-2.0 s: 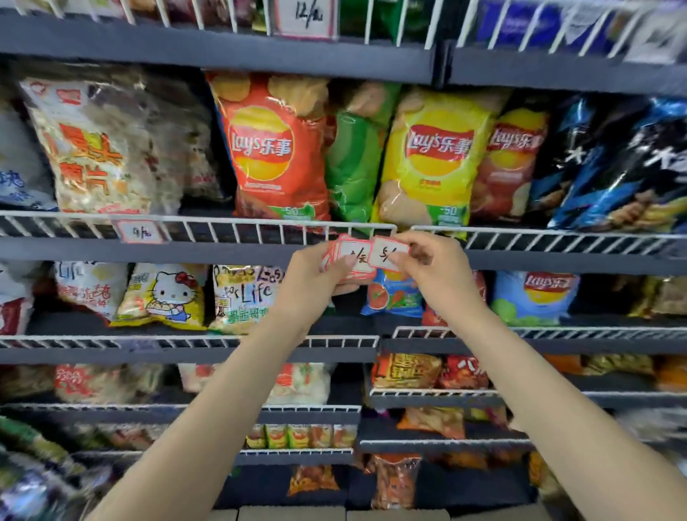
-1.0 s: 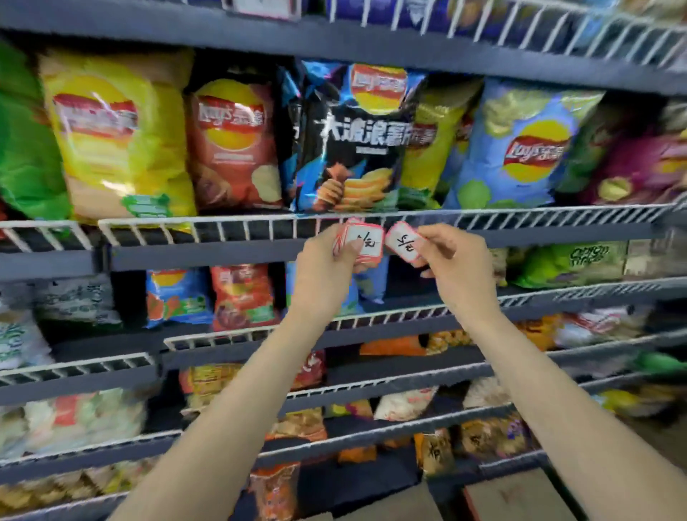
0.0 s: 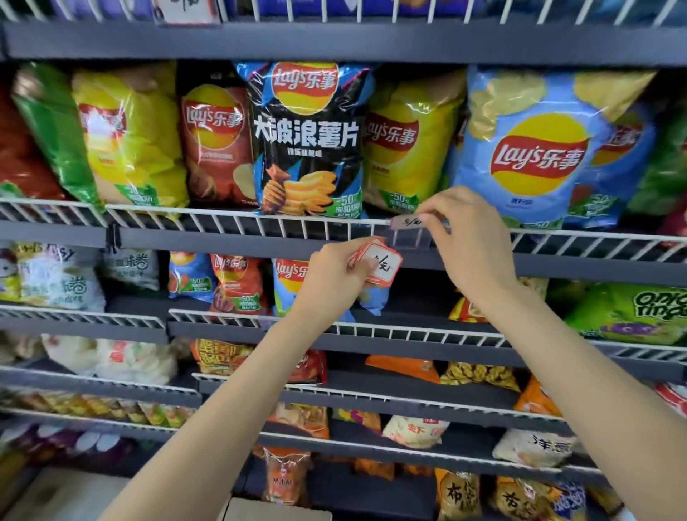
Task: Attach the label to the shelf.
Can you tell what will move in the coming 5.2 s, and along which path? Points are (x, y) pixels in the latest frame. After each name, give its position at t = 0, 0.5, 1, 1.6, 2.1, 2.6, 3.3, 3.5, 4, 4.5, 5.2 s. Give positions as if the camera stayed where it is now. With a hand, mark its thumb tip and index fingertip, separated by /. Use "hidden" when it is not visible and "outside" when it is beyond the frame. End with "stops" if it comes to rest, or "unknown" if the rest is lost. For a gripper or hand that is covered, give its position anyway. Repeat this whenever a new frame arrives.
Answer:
stack of red-bordered price labels: (378, 262) (378, 259) (381, 258) (382, 258) (383, 255) (388, 249) (573, 255) (624, 258) outside outside outside
5 yuan price label: (408, 222) (404, 237) (401, 237) (404, 236) (407, 236) (412, 236) (424, 238) (424, 238) (424, 238) hidden hidden
left hand: (370, 258)/(381, 242) (370, 254)/(385, 239) (373, 253)/(385, 240) (376, 253)/(385, 245) (376, 252)/(388, 247) (385, 244)/(391, 243) (584, 250)/(581, 249) (623, 258)/(636, 253) outside outside outside
right hand: (422, 210)/(417, 210) (444, 248)/(426, 226) (432, 248)/(417, 227) (423, 247)/(421, 236) (414, 245)/(412, 229) (440, 246)/(411, 218) (594, 253)/(576, 244) (632, 256)/(645, 259) outside outside outside

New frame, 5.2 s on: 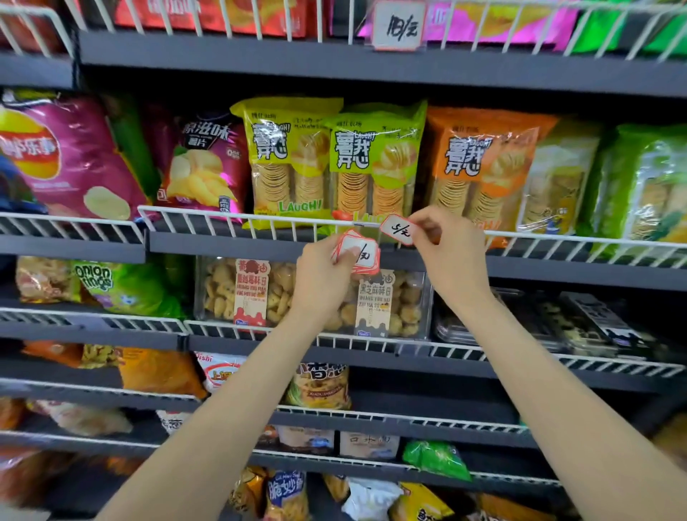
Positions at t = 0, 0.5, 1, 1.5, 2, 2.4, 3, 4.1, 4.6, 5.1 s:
stack of red-bordered price labels: (359, 254) (349, 275) (349, 274) (349, 275) (345, 266) (352, 268) (356, 290) outside outside outside
5 yuan price label: (398, 229) (373, 228) (374, 240) (373, 241) (371, 238) (373, 239) (374, 239) hidden hidden hidden
5 yuan price label: hidden hidden hidden hidden hidden hidden (366, 290) outside outside outside
left hand: (352, 244)/(357, 239) (352, 268)/(355, 238) (356, 269)/(356, 240) (354, 268)/(353, 236) (347, 260)/(339, 239) (351, 262)/(357, 252) (355, 287)/(370, 278) outside outside outside
right hand: (414, 225)/(404, 223) (383, 221)/(376, 214) (407, 258)/(391, 240) (412, 254)/(391, 240) (402, 264)/(389, 227) (387, 280)/(375, 236) (370, 282)/(371, 281) outside outside outside

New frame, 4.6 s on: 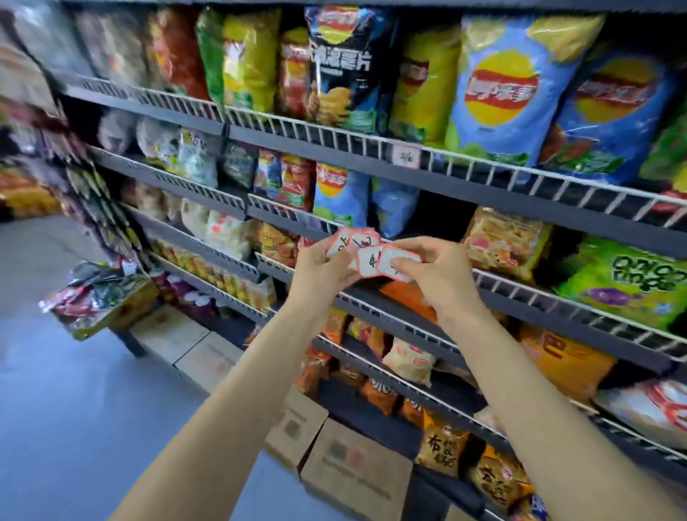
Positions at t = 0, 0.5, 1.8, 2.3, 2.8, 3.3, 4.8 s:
stack of red-bordered price labels: (356, 250) (226, 184) (136, 174) (129, 177) (122, 180) (123, 180) (143, 159)
5 yuan price label: (399, 263) (239, 180) (127, 154) (128, 151) (126, 159) (128, 162) (117, 154)
left hand: (356, 244)/(367, 241) (224, 179)/(234, 179) (132, 170)/(139, 168) (125, 171)/(136, 165) (120, 175)/(135, 165) (122, 174)/(136, 165) (142, 155)/(151, 156)
right hand: (391, 261)/(387, 246) (244, 183)/(244, 176) (144, 158)/(146, 161) (146, 153)/(150, 157) (145, 179)/(140, 167) (147, 182)/(145, 174) (139, 157)/(147, 163)

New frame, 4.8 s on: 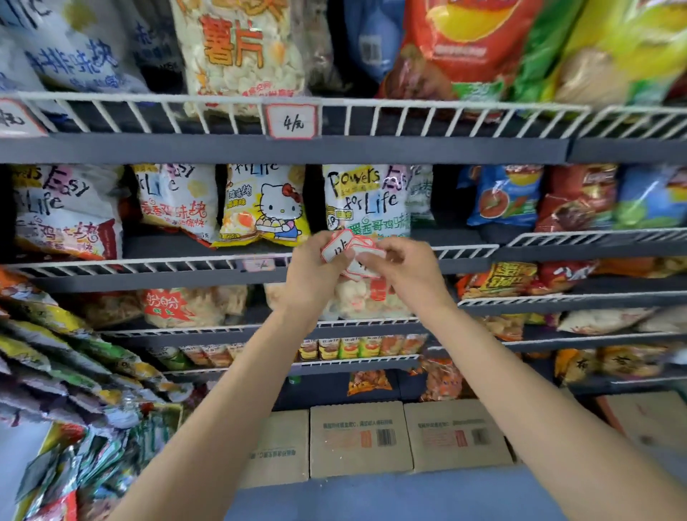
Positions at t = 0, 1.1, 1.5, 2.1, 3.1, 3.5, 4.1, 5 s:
stack of red-bordered price labels: (350, 254) (644, 230) outside outside outside outside outside outside
4 yuan price label: hidden (672, 241) outside outside outside outside outside outside
left hand: (352, 247)/(348, 239) (642, 231)/(649, 220) outside outside outside outside outside outside
right hand: (357, 254)/(363, 256) (671, 229)/(677, 226) outside outside outside outside outside outside

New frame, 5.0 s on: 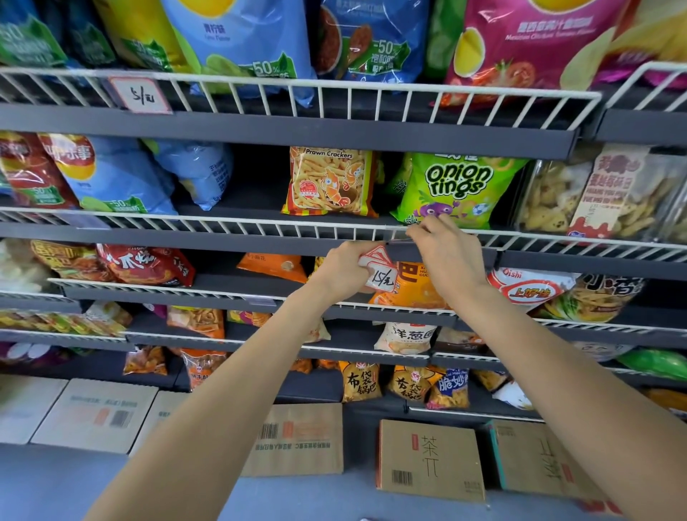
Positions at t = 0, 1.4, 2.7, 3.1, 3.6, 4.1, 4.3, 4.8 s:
stack of red-bordered price labels: (380, 270) (361, 238) outside outside outside outside outside outside
15 yuan price label: (382, 277) (390, 246) outside outside outside outside outside outside
left hand: (368, 269)/(383, 244) (362, 238)/(376, 228) outside outside outside outside outside outside
right hand: (437, 247)/(418, 227) (390, 243)/(395, 241) outside outside outside outside outside outside

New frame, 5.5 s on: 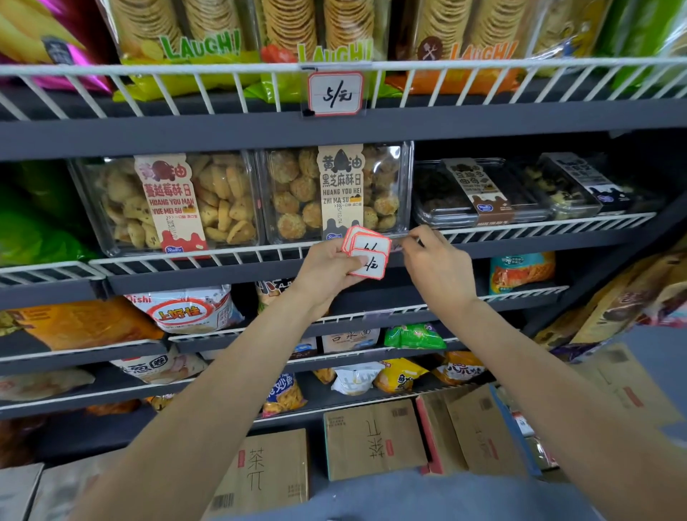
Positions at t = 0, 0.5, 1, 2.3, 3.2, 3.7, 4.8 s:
stack of red-bordered price labels: (366, 252) (351, 241) (262, 261) outside (310, 358) (370, 331) (370, 344)
red-bordered price label: hidden hidden hidden outside (352, 343) (380, 314) (375, 316)
left hand: (365, 263)/(370, 248) (349, 244)/(358, 231) (254, 252)/(272, 248) outside (305, 355)/(307, 351) (365, 329)/(368, 331) (366, 337)/(368, 326)
right hand: (424, 272)/(414, 259) (386, 219)/(381, 231) (268, 255)/(285, 255) outside (360, 342)/(354, 348) (391, 314)/(385, 320) (400, 334)/(391, 324)

